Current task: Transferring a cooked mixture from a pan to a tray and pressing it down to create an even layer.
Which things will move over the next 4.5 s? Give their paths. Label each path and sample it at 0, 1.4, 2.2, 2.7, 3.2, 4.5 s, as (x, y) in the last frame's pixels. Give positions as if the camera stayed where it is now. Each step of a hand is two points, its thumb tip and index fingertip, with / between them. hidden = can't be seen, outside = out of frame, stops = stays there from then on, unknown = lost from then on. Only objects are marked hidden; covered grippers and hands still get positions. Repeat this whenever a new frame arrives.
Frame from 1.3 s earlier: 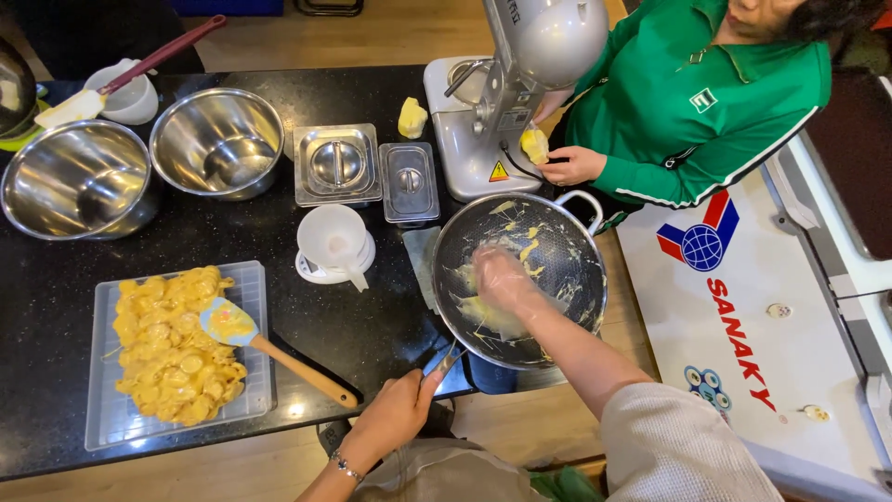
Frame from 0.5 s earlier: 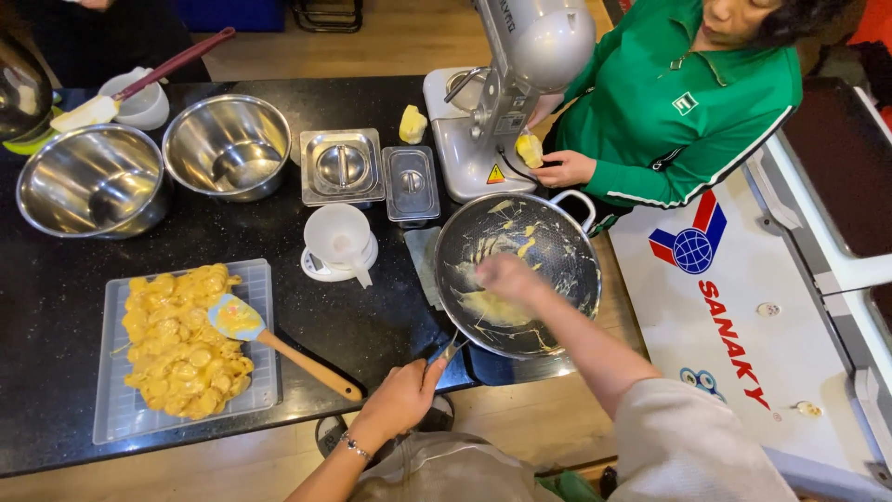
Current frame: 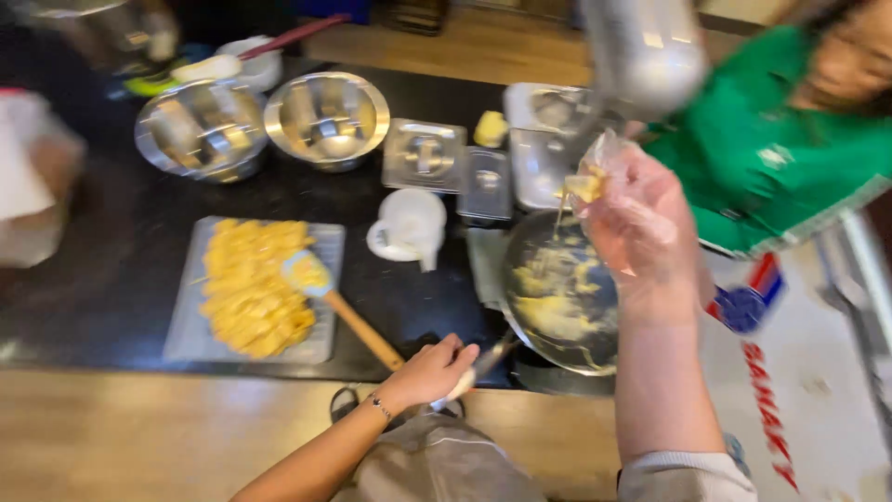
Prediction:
left hand: (474, 346)/(455, 368) (295, 373)/(282, 394) (245, 426)/(238, 463) (241, 396)/(217, 420) (228, 380)/(220, 382) (195, 384)/(168, 402)
right hand: (598, 196)/(604, 198) (259, 263)/(267, 252) (265, 246)/(262, 270) (194, 318)/(229, 275) (208, 257)/(237, 250) (103, 294)/(194, 256)

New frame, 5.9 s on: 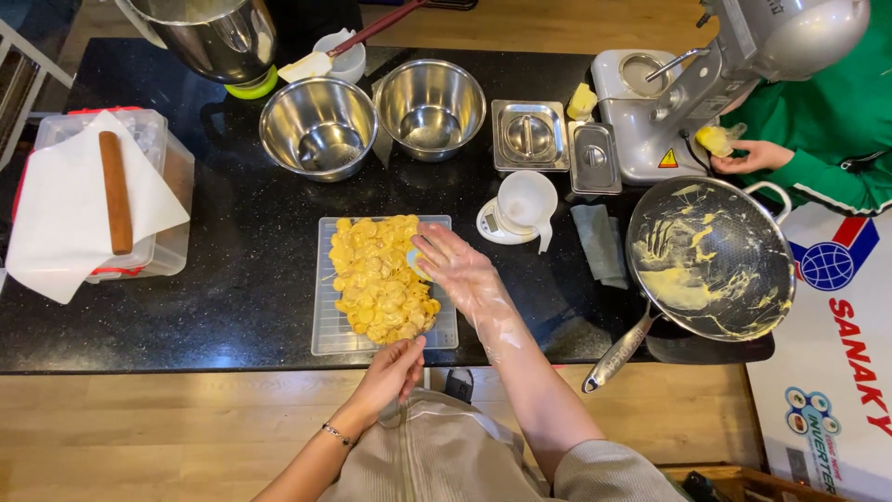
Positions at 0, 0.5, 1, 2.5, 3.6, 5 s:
blue silicone spatula with wooden handle: (422, 265) (422, 265) (422, 265) (462, 299) (331, 360) (358, 348)
left hand: (424, 339)/(418, 367) (482, 331)/(476, 342) (550, 345)/(534, 360) (475, 293)/(480, 302) (336, 359)/(340, 385) (367, 349)/(359, 376)
right hand: (440, 270)/(431, 229) (505, 240)/(510, 259) (598, 254)/(560, 216) (517, 270)/(515, 223) (380, 310)/(386, 300) (397, 253)/(388, 247)

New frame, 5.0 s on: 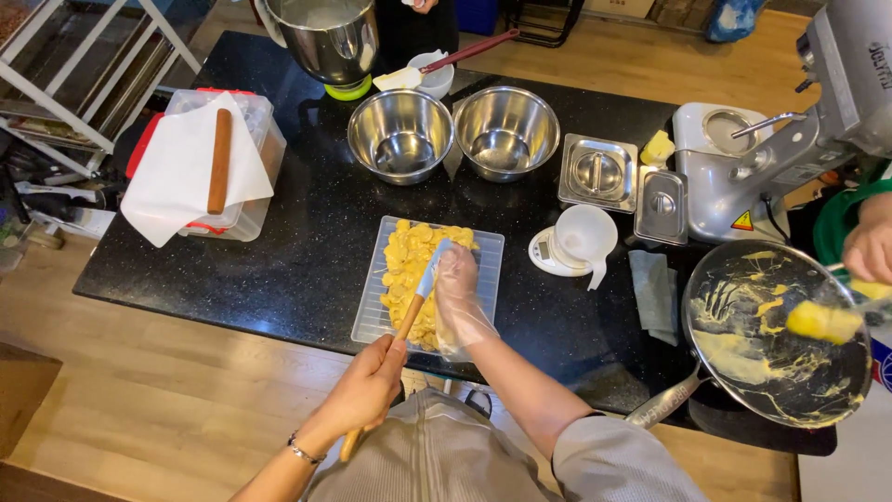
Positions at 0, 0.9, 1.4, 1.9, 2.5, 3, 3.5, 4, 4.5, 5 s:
blue silicone spatula with wooden handle: (399, 339) (412, 331) (391, 336) (349, 312) (381, 316) (391, 323) (429, 321) (402, 331) (395, 328) (427, 315)
left hand: (407, 341)/(395, 366) (420, 331)/(416, 357) (395, 335)/(386, 364) (354, 318)/(360, 347) (415, 324)/(397, 336) (428, 326)/(410, 338) (482, 348)/(446, 341) (447, 352)/(426, 361) (388, 321)/(404, 354) (423, 323)/(426, 353)
right hand: (448, 260)/(441, 253) (447, 242)/(429, 266) (446, 259)/(434, 253) (449, 281)/(457, 285) (413, 321)/(428, 283) (430, 277)/(429, 261) (514, 250)/(474, 230) (483, 255)/(461, 247) (504, 237)/(467, 225) (514, 219)/(454, 205)

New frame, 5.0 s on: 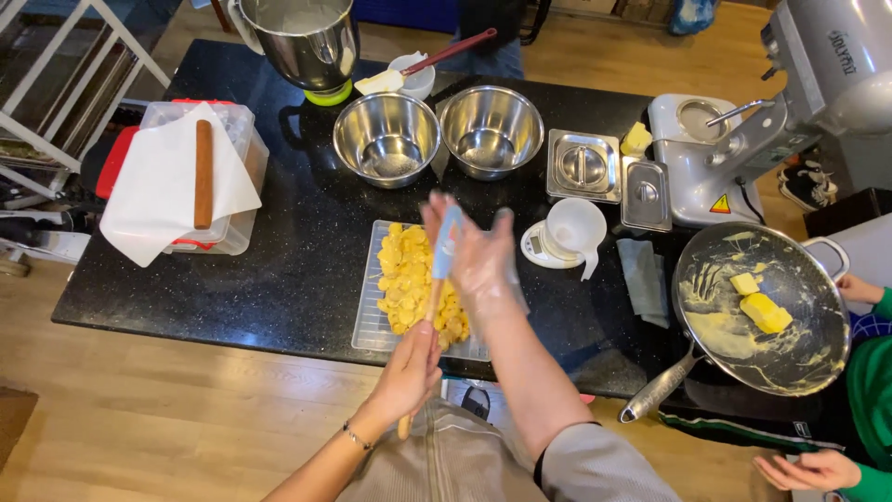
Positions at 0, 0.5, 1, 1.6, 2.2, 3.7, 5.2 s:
blue silicone spatula with wooden handle: (429, 315) (441, 311) (418, 314) (396, 313) (417, 341) (416, 298) (346, 309)
left hand: (426, 323)/(431, 352) (440, 335)/(439, 351) (414, 336)/(403, 339) (400, 327)/(386, 343) (414, 353)/(405, 379) (420, 315)/(415, 320) (348, 319)/(354, 331)
right hand: (506, 213)/(446, 204) (497, 194)/(467, 178) (405, 262)/(404, 218) (421, 268)/(406, 253) (433, 282)/(469, 284) (444, 232)/(442, 242) (433, 284)/(446, 276)

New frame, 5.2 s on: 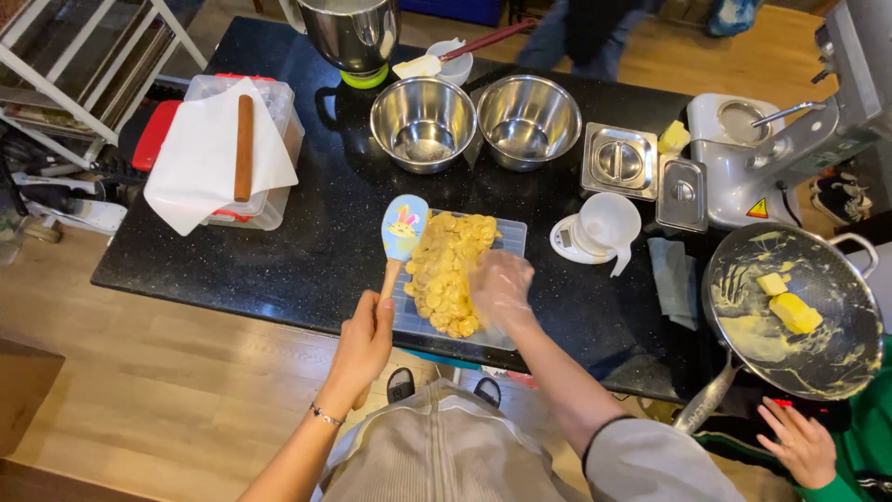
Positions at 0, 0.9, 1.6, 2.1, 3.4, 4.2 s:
blue silicone spatula with wooden handle: (385, 294) (370, 289) (357, 235) (434, 123) (419, 138) (419, 138)
left hand: (388, 304)/(391, 317) (370, 297)/(369, 311) (366, 242)/(356, 267) (432, 136)/(420, 149) (447, 368)/(420, 370) (377, 335)/(376, 285)
right hand: (466, 276)/(479, 270) (456, 284)/(466, 278) (437, 255)/(448, 250) (550, 253)/(509, 242) (460, 260)/(489, 240) (442, 266)/(448, 257)

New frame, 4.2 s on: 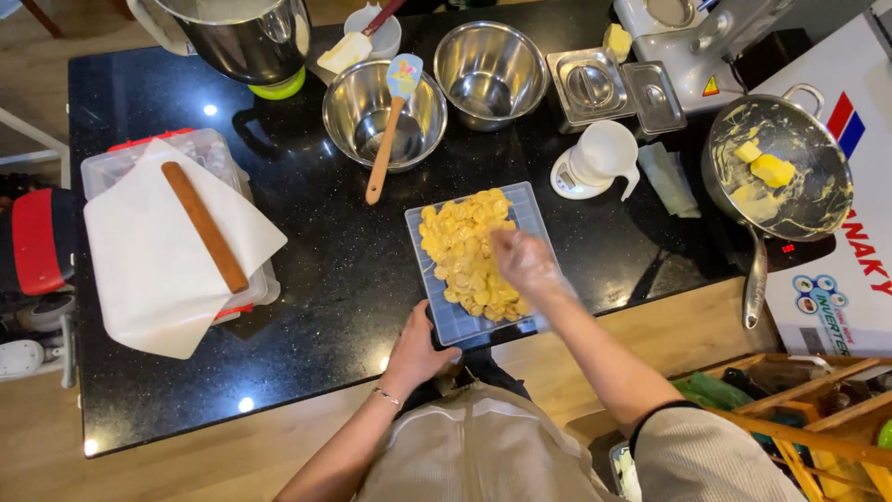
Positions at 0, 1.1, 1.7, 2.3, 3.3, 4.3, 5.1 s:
left hand: (457, 351)/(424, 302) (468, 337)/(429, 306) (464, 347)/(428, 311) (462, 342)/(432, 319) (412, 309)/(404, 285) (545, 326)/(539, 353) (455, 355)/(446, 357)
right hand: (486, 256)/(483, 243) (475, 290)/(468, 274) (463, 317)/(449, 308) (480, 326)/(481, 317) (489, 313)/(488, 265) (482, 234)/(463, 222) (444, 312)/(432, 299)

